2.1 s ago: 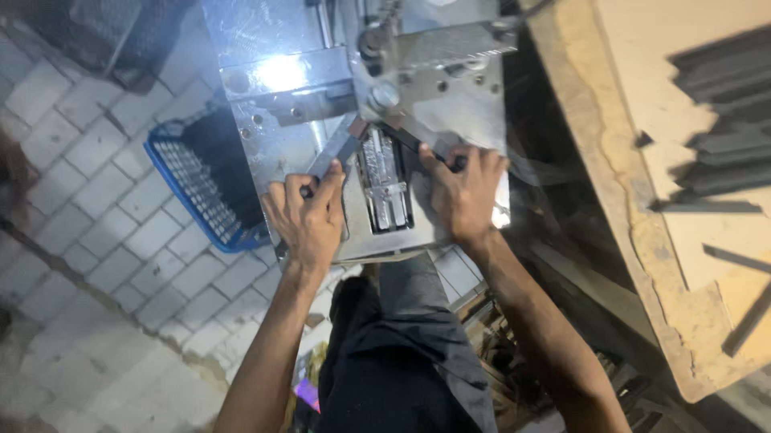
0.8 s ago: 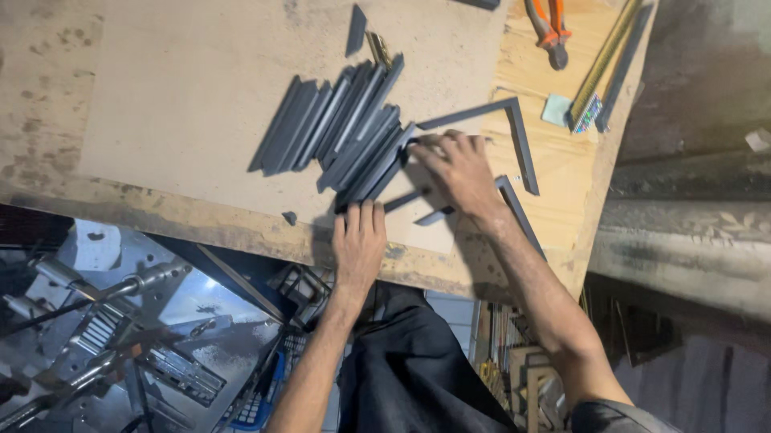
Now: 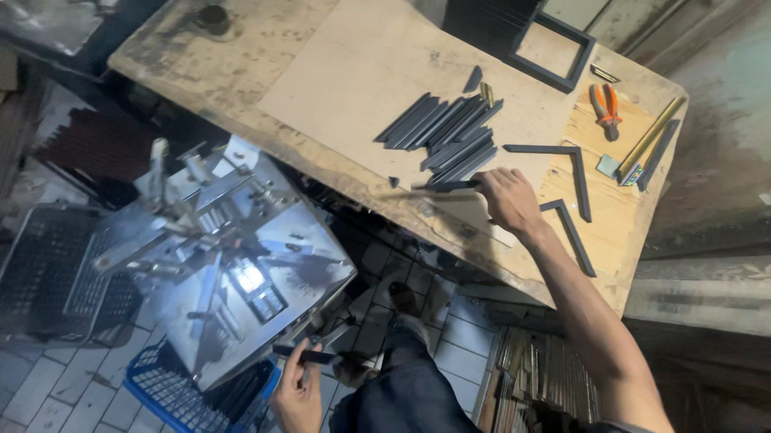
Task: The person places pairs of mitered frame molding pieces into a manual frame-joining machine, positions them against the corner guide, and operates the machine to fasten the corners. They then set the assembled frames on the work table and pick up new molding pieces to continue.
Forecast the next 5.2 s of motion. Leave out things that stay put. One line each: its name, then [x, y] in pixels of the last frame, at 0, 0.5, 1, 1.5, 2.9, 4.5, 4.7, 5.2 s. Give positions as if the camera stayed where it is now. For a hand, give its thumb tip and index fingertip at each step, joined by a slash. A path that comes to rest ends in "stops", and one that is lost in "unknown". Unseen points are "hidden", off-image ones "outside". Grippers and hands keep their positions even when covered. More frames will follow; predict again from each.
black molding frame assembly: [575, 152] [575, 152] [575, 152] hidden hidden [581, 196] [318, 259] [276, 299]
black mitered molding strip: [304, 354] [251, 365] [237, 294] [230, 289] [234, 291] [241, 311] [238, 305] hidden
black mitered molding strip: [452, 185] [418, 403] [332, 298] [280, 257] [271, 259] [274, 377] [279, 373] hidden
left hand: [315, 359]/[304, 347] [254, 387]/[248, 380] [238, 323]/[232, 311] [236, 310]/[228, 296] [238, 309]/[232, 301] [241, 344]/[231, 321] [241, 331]/[230, 311] [238, 299]/[223, 291]
right hand: [483, 192]/[474, 180] [415, 373]/[408, 373] [334, 313]/[333, 304] [312, 265]/[288, 256] [289, 265]/[271, 254] [573, 165]/[571, 138] [374, 269]/[350, 251] [298, 267]/[288, 255]

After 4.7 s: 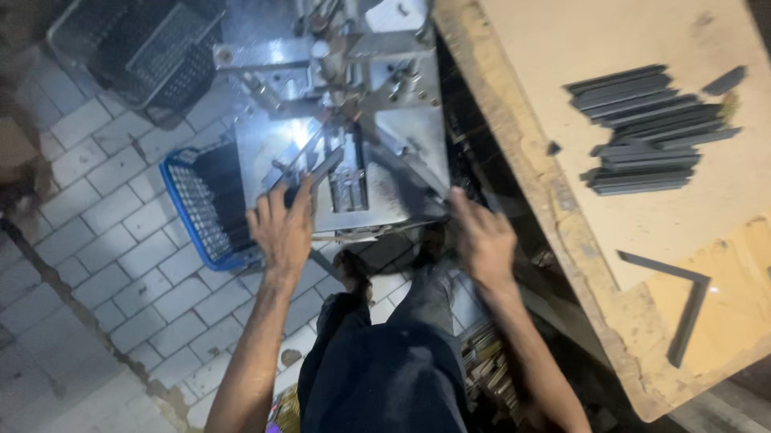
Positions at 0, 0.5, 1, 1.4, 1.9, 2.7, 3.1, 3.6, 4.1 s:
black molding frame assembly: [416, 178] [346, 183] [345, 184] [347, 183] [349, 181] [358, 207] [350, 183] stops
left hand: [306, 203]/[307, 178] [320, 170]/[310, 154] [319, 178]/[312, 163] [321, 169]/[313, 157] [326, 164]/[313, 147] [320, 219]/[307, 198] [315, 174]/[310, 159] stops
right hand: [466, 223]/[459, 192] [392, 173]/[390, 156] [391, 179]/[387, 158] [388, 170]/[385, 152] [390, 160]/[385, 136] [408, 200]/[418, 175] [389, 165]/[388, 148] [391, 177]/[385, 156] [387, 173]/[383, 154]

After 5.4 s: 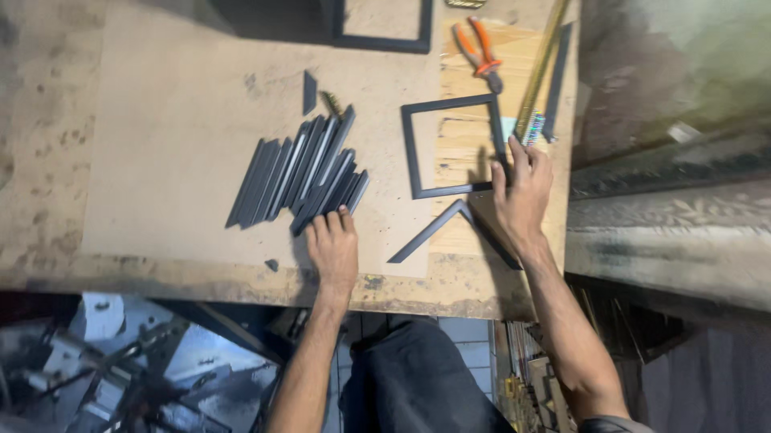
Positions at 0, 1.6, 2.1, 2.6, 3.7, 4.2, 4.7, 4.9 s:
black mitered molding strip: [337, 202] hidden outside outside outside outside outside [161, 431]
black mitered molding strip: hidden hidden [305, 409] outside [189, 381] stops
left hand: [348, 221]/[342, 208] [261, 413]/[232, 384] outside outside outside outside/[171, 432] [187, 430]/[178, 431] outside

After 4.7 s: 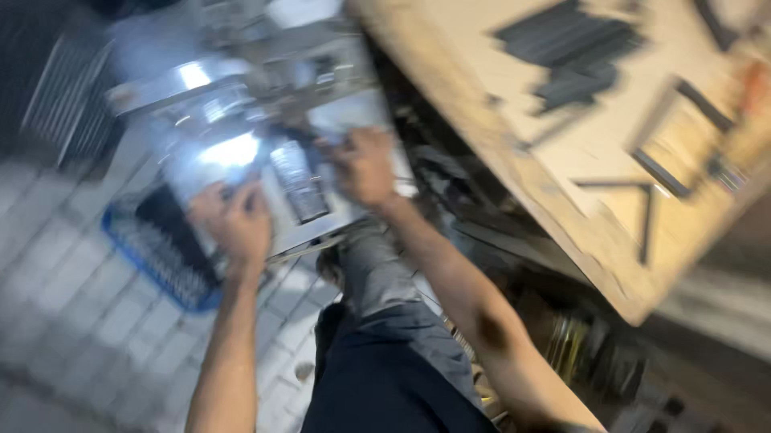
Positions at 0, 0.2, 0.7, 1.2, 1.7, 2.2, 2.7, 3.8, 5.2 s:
black mitered molding strip: [253, 168] [262, 164] [250, 176] [250, 176] [250, 176] [250, 176] [261, 189] [284, 231] hidden
black mitered molding strip: [307, 142] [314, 144] [322, 146] [324, 148] [324, 148] [324, 148] [314, 155] [343, 205] hidden
black mitered molding strip: [554, 129] [554, 129] [543, 150] [625, 208] [604, 212] [395, 211] [322, 139] [317, 146] hidden
black mitered molding strip: hidden hidden hidden [556, 109] [581, 107] [294, 320] [379, 346] [263, 172] hidden
left hand: [262, 187]/[257, 180] [263, 191]/[244, 176] [405, 189]/[407, 169] [527, 124]/[529, 103] [530, 130]/[531, 112] [314, 330]/[298, 306] [372, 363]/[374, 345] [270, 193]/[258, 175] [327, 211]/[325, 195]
right hand: [333, 160]/[314, 141] [345, 166]/[322, 139] [560, 148]/[561, 137] [613, 209]/[608, 198] [608, 231]/[589, 216] [413, 221]/[406, 204] [346, 177]/[332, 157] [343, 167]/[331, 151] [326, 175]/[309, 159]

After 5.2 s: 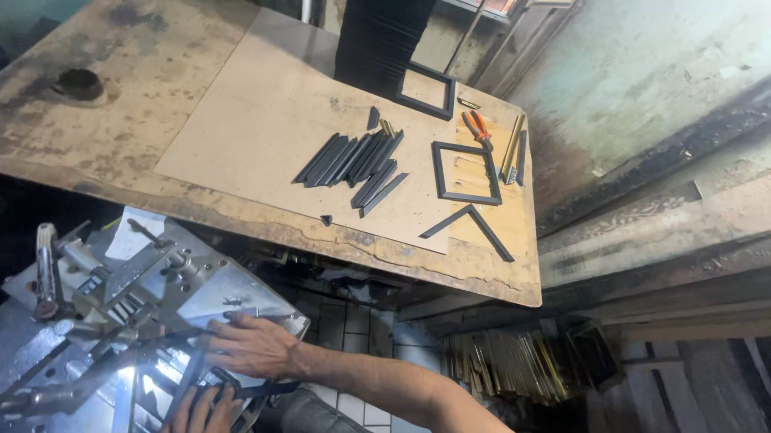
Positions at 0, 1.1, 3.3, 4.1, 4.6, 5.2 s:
black square picture frame: [235, 379] [209, 385] [247, 432] [206, 384] [210, 386] [233, 421]
left hand: [240, 389]/[230, 376] [158, 407]/[142, 403] outside [161, 395]/[144, 393] [169, 403]/[151, 404] outside
right hand: [220, 357]/[196, 353] [232, 344]/[212, 335] [216, 398]/[198, 394] [223, 343]/[209, 327] [228, 347]/[211, 332] [313, 400]/[310, 351]

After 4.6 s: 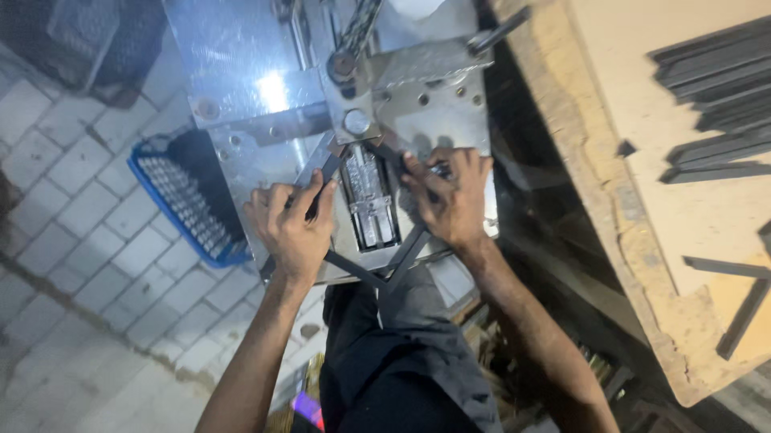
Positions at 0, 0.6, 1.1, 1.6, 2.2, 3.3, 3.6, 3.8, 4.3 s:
black square picture frame: [376, 214] [371, 254] outside outside stops
black mitered molding strip: hidden [731, 149] [731, 149] [658, 156] [647, 194] [398, 276] [323, 308] [293, 317] [331, 185]
black mitered molding strip: hidden outside outside outside [728, 196] [719, 172] [726, 179] outside [409, 188]
left hand: [332, 190]/[320, 180] [319, 238]/[297, 233] [616, 239]/[634, 208] [609, 171]/[609, 146] [605, 234]/[629, 205] [394, 284]/[383, 267] [328, 313]/[314, 295] [300, 330]/[284, 309] [317, 214]/[315, 198]
right hand: [406, 182]/[406, 158] [441, 299]/[464, 247] outside [728, 228]/[745, 218] [606, 208]/[589, 204] [673, 163]/[730, 156] [710, 163]/[715, 173] [757, 186]/outside [439, 190]/[441, 170]

